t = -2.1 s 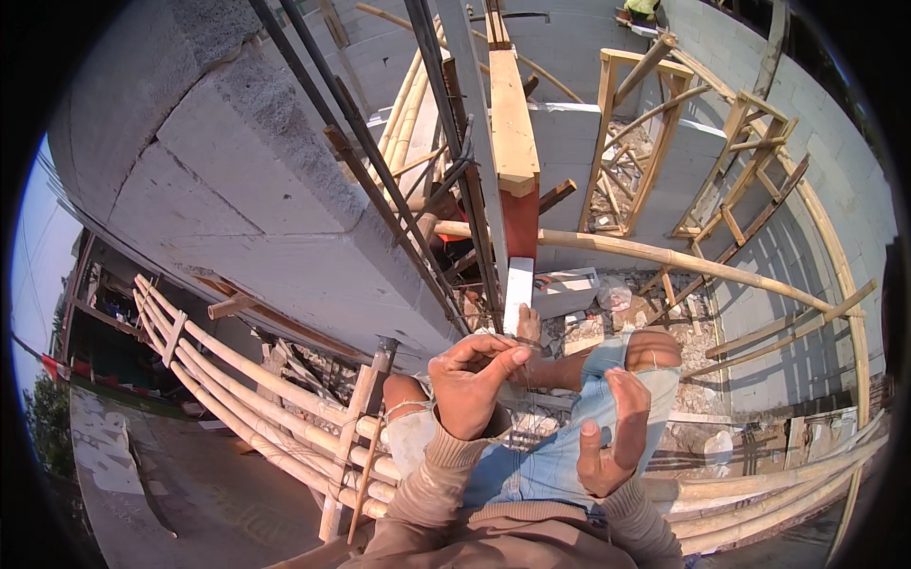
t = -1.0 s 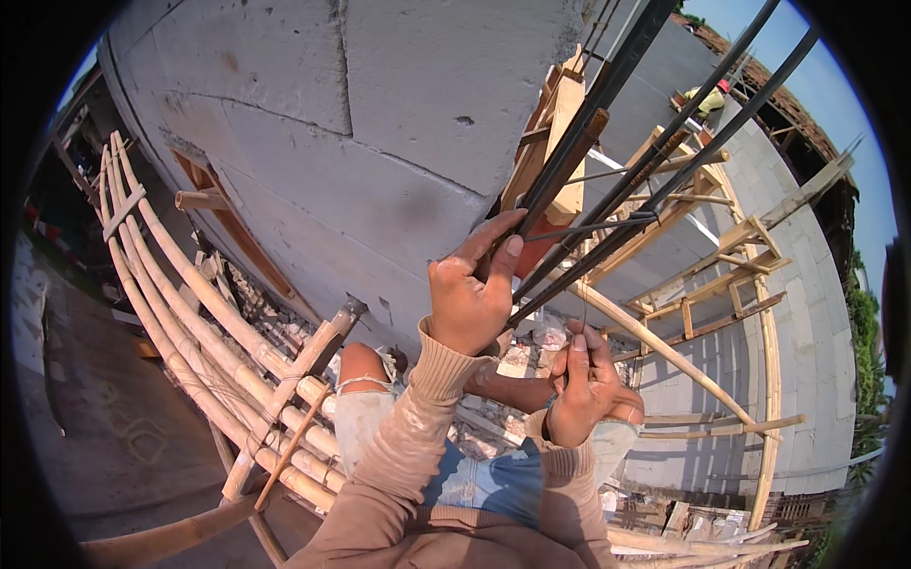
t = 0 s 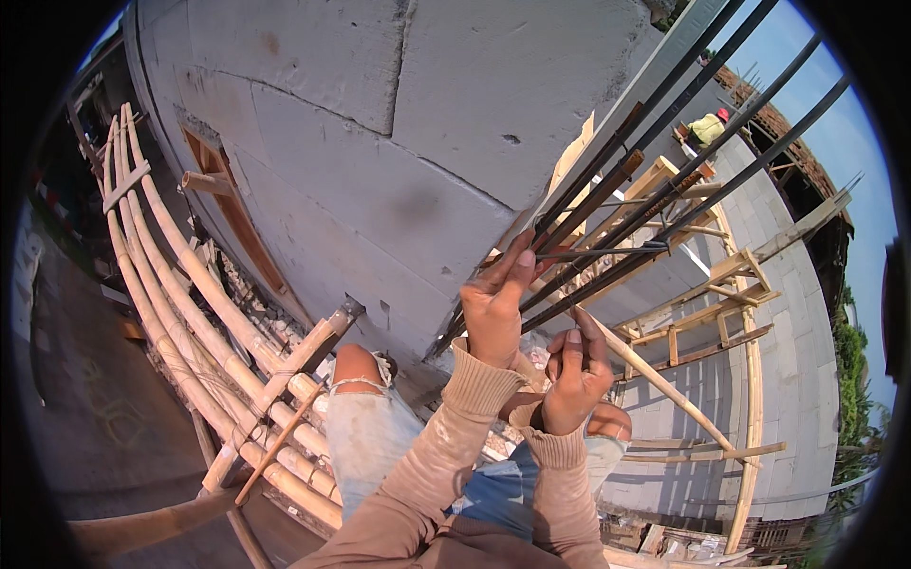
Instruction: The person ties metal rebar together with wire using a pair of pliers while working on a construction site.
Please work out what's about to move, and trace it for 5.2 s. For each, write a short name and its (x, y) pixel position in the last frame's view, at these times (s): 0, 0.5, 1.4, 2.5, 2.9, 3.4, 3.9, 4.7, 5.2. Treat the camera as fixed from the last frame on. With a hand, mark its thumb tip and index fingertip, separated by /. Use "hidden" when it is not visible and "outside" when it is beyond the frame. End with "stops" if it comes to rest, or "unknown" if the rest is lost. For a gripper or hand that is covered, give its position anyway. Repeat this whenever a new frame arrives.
pliers with orange and black handles: hidden hidden hidden hidden hidden (554, 553) (519, 550) (586, 453) (578, 425)
thin metal tie wire: (572, 296) (555, 272) (546, 267) (536, 266) (531, 265) hidden hidden (535, 262) (540, 266)
left hand: (527, 253)/(527, 236) (526, 255)/(534, 236) (533, 261)/(539, 243) (516, 263)/(530, 245) (522, 250)/(537, 239) (513, 249)/(528, 246) (510, 248)/(524, 243) (526, 248)/(541, 244) (531, 248)/(546, 247)
right hand: (573, 332)/(574, 309) (561, 299)/(557, 278) (555, 293)/(554, 264) (527, 273)/(535, 277) (529, 278)/(532, 280) (625, 452)/(639, 443) (505, 563)/(530, 563) (577, 511)/(570, 481) (554, 480)/(558, 466)

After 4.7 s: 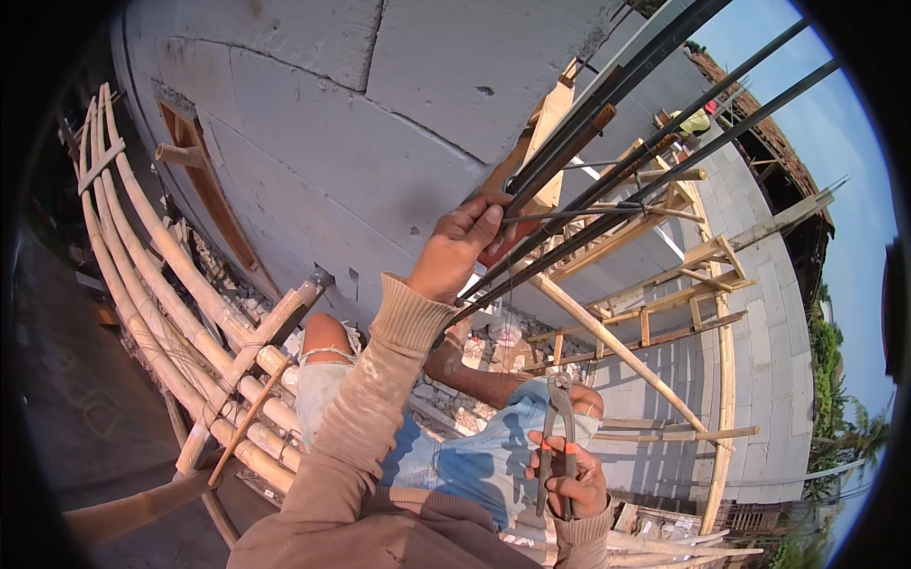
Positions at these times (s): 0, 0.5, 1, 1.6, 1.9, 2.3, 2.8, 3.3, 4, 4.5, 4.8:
pliers with orange and black handles: (559, 424) (550, 394) (462, 455) (450, 482) (471, 456) (535, 315) (518, 287) (513, 294) (527, 298) (535, 294) (526, 298)
thin metal tie wire: (507, 225) (511, 228) (527, 225) (513, 224) (506, 224) (497, 224) (506, 227) (509, 231) stops
left hand: (498, 210)/(513, 208) (503, 210)/(518, 210) (517, 202)/(531, 203) (477, 202)/(496, 201) (483, 201)/(500, 203) (490, 202)/(507, 201) (501, 205)/(518, 203) (502, 211)/(516, 205) (501, 214)/(510, 205) (509, 214)/(517, 203) (510, 217)/(518, 207)
right hand: (551, 483)/(544, 452) (527, 449)/(530, 435) (457, 512)/(453, 500) (454, 546)/(434, 540) (482, 518)/(452, 500) (532, 383)/(522, 330) (519, 353)/(507, 321) (516, 356)/(495, 337) (518, 378)/(540, 320) (547, 359)/(560, 350) (544, 364)/(528, 373)

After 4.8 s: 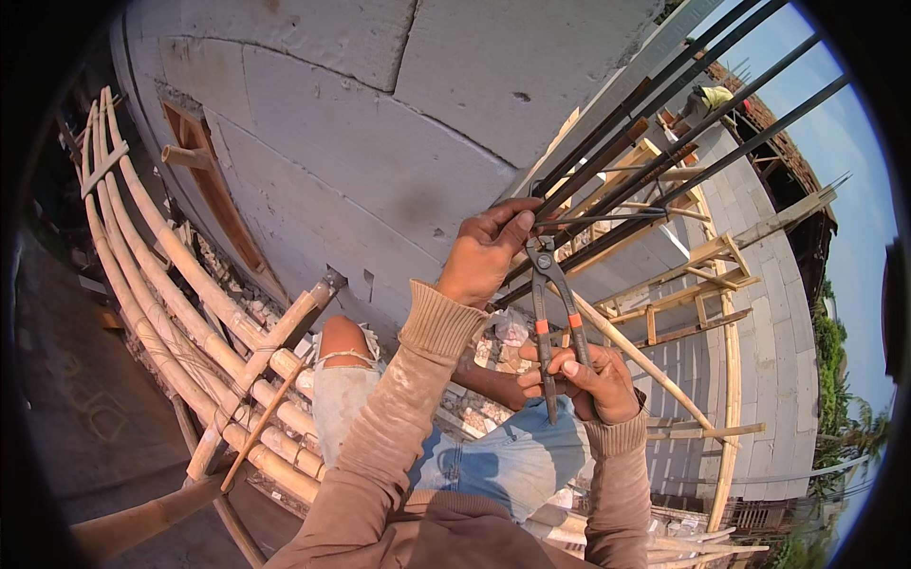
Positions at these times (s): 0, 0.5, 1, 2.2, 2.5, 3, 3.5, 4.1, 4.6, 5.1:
pliers with orange and black handles: (551, 293) (554, 289) (548, 285) (567, 280) (571, 271) (560, 283) (565, 277) (569, 268) (545, 288) (528, 295)
thin metal tie wire: (535, 232) (535, 225) (533, 222) (542, 222) (552, 219) (544, 225) (547, 223) (545, 219) (543, 228) (537, 234)
right hand: (569, 358)/(552, 366) (589, 366)/(565, 341) (589, 361)/(579, 347) (585, 358)/(575, 311) (604, 339)/(585, 323) (572, 400)/(565, 376) (569, 374)/(610, 340) (593, 343)/(611, 308) (540, 369)/(530, 349) (524, 347)/(506, 335)

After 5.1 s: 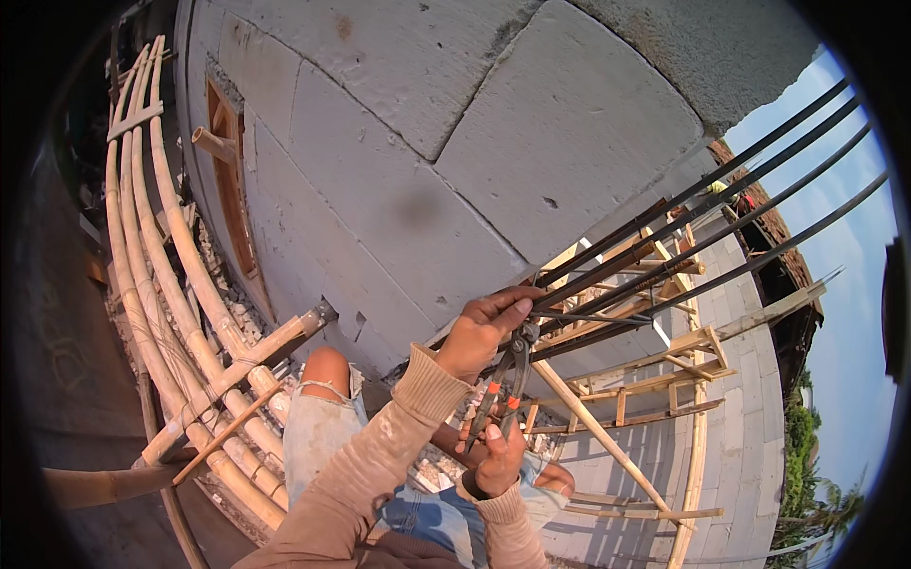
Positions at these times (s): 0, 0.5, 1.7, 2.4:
pliers with orange and black handles: (510, 376) (503, 372) (517, 362) (512, 354)
thin metal tie wire: (530, 321) (522, 318) (507, 305) (498, 298)
left hand: (528, 303)/(540, 296) (521, 304)/(529, 295) (485, 284)/(496, 269) (487, 286)/(498, 269)
right hand: (498, 423)/(482, 408) (514, 418)/(477, 397) (517, 465)/(521, 403) (509, 421)/(546, 397)

